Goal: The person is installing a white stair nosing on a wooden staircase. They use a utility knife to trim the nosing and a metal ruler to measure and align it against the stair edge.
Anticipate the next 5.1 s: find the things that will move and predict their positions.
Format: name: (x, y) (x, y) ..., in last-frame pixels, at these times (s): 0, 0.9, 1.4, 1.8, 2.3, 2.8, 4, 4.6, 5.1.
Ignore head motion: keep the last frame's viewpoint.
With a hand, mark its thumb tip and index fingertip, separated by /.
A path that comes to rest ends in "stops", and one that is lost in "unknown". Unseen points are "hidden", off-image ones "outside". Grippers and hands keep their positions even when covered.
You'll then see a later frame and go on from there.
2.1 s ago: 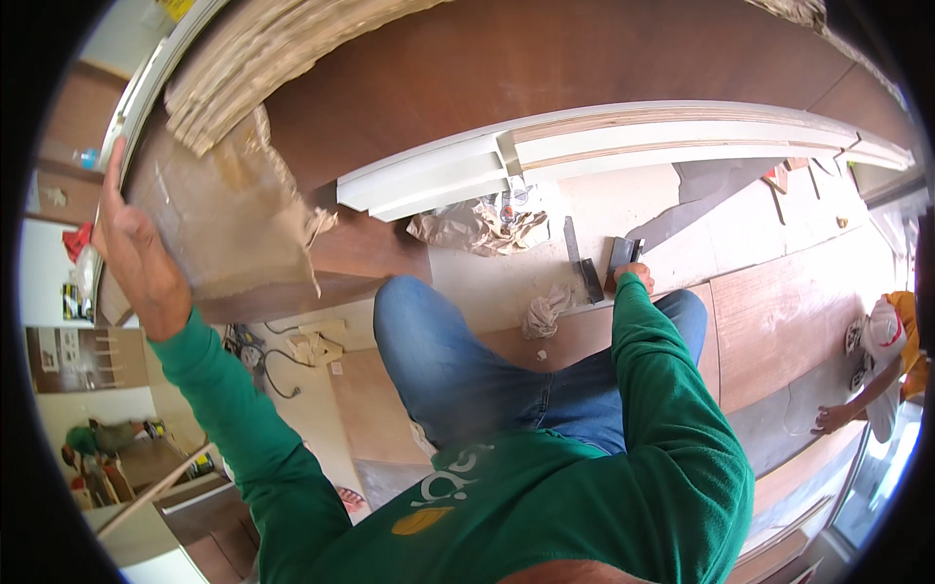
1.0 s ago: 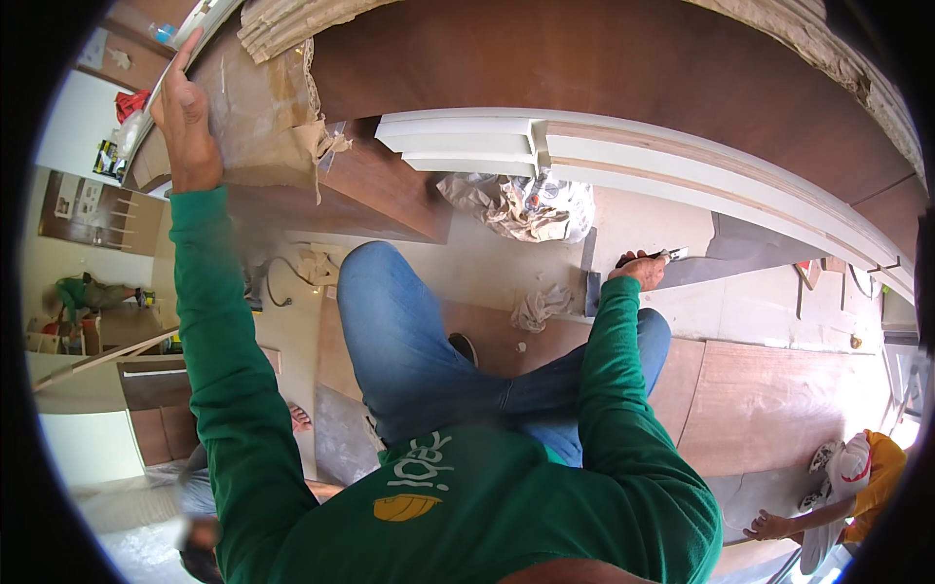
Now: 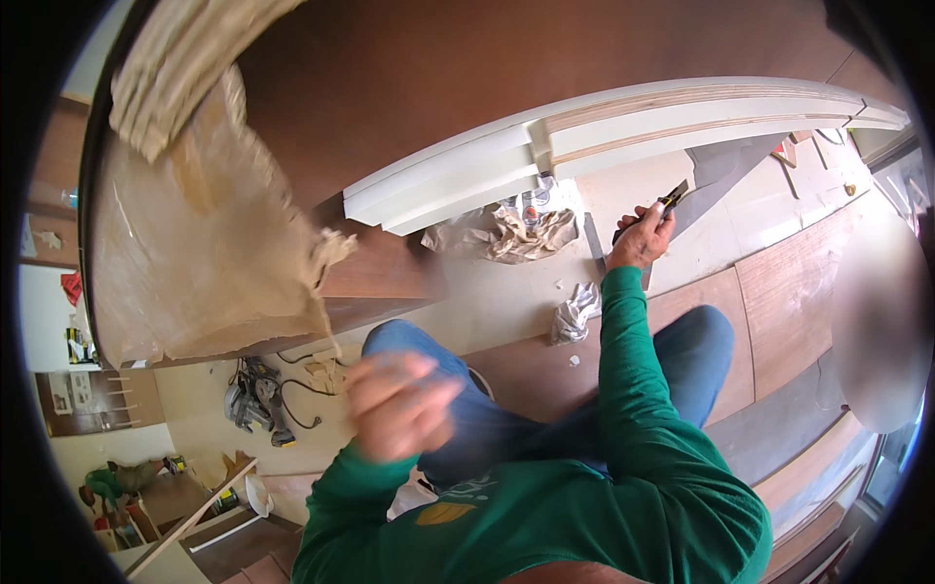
black utility knife: (653, 213) (603, 199) (503, 207) (458, 243) (445, 227) (452, 248) (433, 217) stops
left hand: (415, 407)/(416, 396) (407, 187)/(397, 167) (389, 199)/(378, 171) (438, 214)/(400, 154) (430, 206)/(406, 159) (413, 200)/(398, 170) (415, 195)/(401, 161) (417, 194)/(402, 168) (413, 193)/(399, 172)
right hand: (663, 205)/(652, 203) (612, 182)/(637, 178) (493, 206)/(535, 179) (428, 220)/(459, 188) (425, 219)/(453, 190) (425, 219)/(449, 191) (418, 214)/(441, 200) stops

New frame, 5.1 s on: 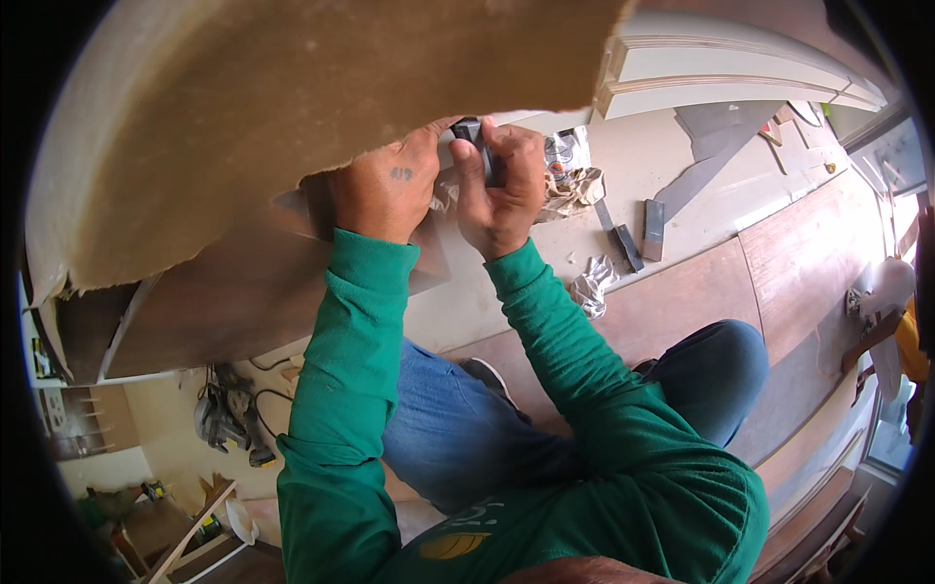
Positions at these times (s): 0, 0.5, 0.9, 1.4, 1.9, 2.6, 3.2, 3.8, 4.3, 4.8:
black utility knife: (473, 143) (572, 227) (566, 263) (559, 295) stops
metal ruler: (606, 220) (606, 220) (606, 220) (606, 220) (643, 193) (589, 167) (539, 162) (527, 131) (412, 143) (428, 134)
narrow black block: (628, 247) (628, 247) (628, 247) (639, 219) (642, 227) (647, 240) stops
left hand: (445, 127)/(429, 103) (460, 112)/(446, 67) (453, 87)/(446, 80) (472, 83)/(441, 84) (443, 104)/(439, 98) (525, 208)/(493, 175) (450, 246)/(447, 244) (472, 221)/(440, 211) (416, 170)/(388, 176) (432, 146)/(401, 166)
right hand: (451, 150)/(481, 130) (538, 221)/(565, 212) (566, 290)/(586, 287) (607, 228)/(613, 221) (639, 192)/(647, 190) (616, 148)/(612, 131) (557, 116)/(568, 106) (522, 86)/(528, 89) (481, 117)/(482, 139) (427, 212)/(459, 225)

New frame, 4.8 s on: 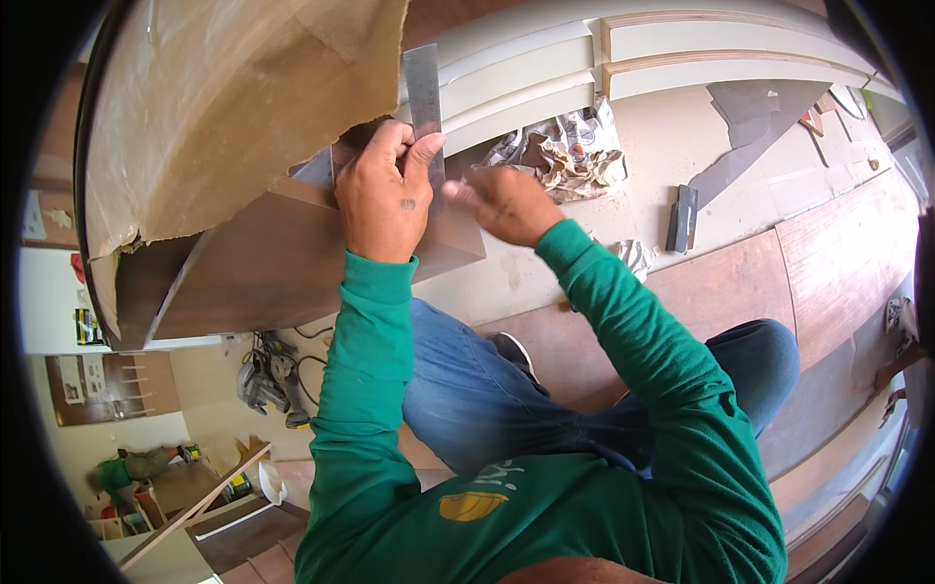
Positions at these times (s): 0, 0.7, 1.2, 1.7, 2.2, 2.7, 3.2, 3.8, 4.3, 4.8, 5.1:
metal ruler: (427, 124) (426, 130) (409, 112) (389, 119) (405, 111) (404, 107) (413, 113) (415, 108) (413, 107) (414, 115) (421, 180)
left hand: (436, 133)/(411, 152) (437, 103)/(406, 79) (428, 73)/(423, 61) (421, 74)/(422, 63) (434, 63)/(438, 64) (437, 66)/(442, 62) (435, 71)/(439, 76) (441, 64)/(437, 85) (437, 65)/(437, 80) (440, 77)/(438, 77) (439, 136)/(432, 119)
right hand: (442, 191)/(477, 204) (429, 188)/(433, 203) (415, 173)/(421, 186) (405, 163)/(390, 179) (419, 152)/(393, 171) (421, 147)/(394, 167) (422, 151)/(396, 168) (424, 146)/(402, 168) (423, 147)/(403, 174) (415, 156)/(397, 168) (414, 207)/(404, 206)

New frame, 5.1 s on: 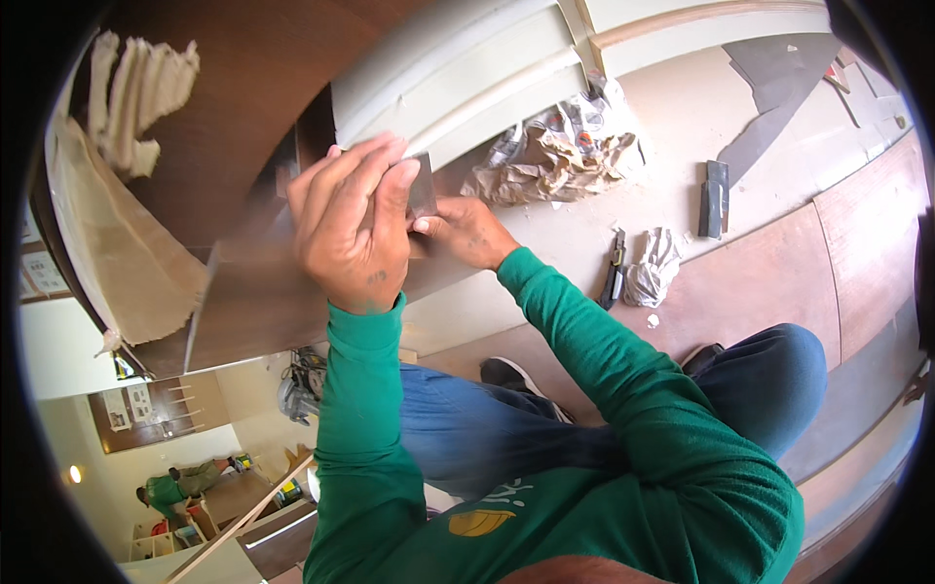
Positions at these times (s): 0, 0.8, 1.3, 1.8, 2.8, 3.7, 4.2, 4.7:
black utility knife: (614, 270) (614, 270) (614, 270) (614, 270) (614, 270) (614, 270) (614, 266) (603, 169)
metal ruler: (419, 190) (470, 197) (503, 165) (481, 179) (453, 238) (565, 286) (566, 291) (546, 264)
left hand: (404, 157)/(391, 139) (383, 136)/(357, 105) (413, 114)/(380, 80) (423, 99)/(384, 79) (497, 178)/(472, 172) (550, 271)/(536, 267) (581, 272)/(570, 275) (545, 229)/(544, 235)
right hand: (412, 222)/(404, 222) (458, 208)/(451, 211) (472, 183)/(475, 184) (470, 188)/(471, 190) (540, 189)/(508, 222) (696, 155)/(696, 165) (616, 259)/(634, 259) (614, 163)/(622, 153)

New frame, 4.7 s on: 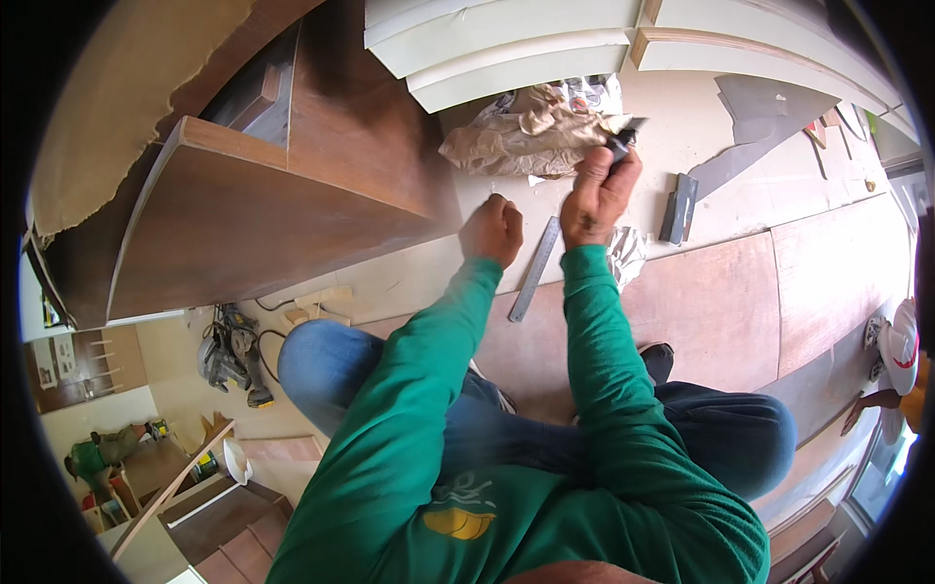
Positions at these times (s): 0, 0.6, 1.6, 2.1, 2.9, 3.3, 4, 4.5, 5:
black utility knife: (617, 147) (563, 112) (475, 106) stops
left hand: (510, 208)/(506, 214) (458, 69)/(432, 71) (463, 91)/(439, 67) (457, 90)/(437, 67) (451, 88)/(435, 67) (453, 88)/(430, 63) (458, 89)/(434, 62) stops
right hand: (604, 152)/(610, 145) (570, 102)/(552, 102) (466, 113)/(465, 111) (460, 114)/(462, 110) (456, 114)/(447, 121) (457, 114)/(446, 125) (463, 114)/(453, 128) stops

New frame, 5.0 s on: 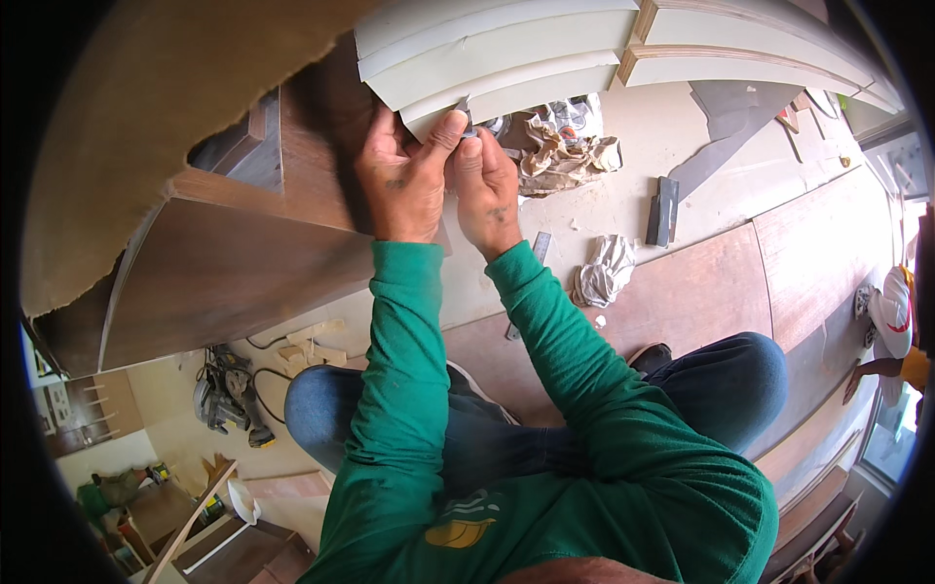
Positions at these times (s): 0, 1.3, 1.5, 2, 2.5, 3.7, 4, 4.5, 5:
black utility knife: (467, 128) (619, 245) (632, 257) stops
metal ruler: (539, 254) (539, 254) (539, 254) (582, 266) (721, 219) (449, 119) (453, 113) (455, 105) (452, 113)
left hand: (463, 113)/(431, 84) (456, 92)/(431, 83) (389, 121)/(401, 108) (401, 158)/(404, 149) (495, 188)/(497, 189) (443, 114)/(394, 95) (448, 105)/(418, 88) (453, 103)/(431, 101) (442, 120)/(441, 123)
right hand: (469, 136)/(453, 155) (611, 227)/(628, 229) (522, 257)/(550, 258) (584, 242)/(577, 236) (755, 169)/(697, 132) (443, 145)/(447, 148) (446, 140)/(447, 148) (439, 137)/(427, 146) (431, 151)/(421, 157)

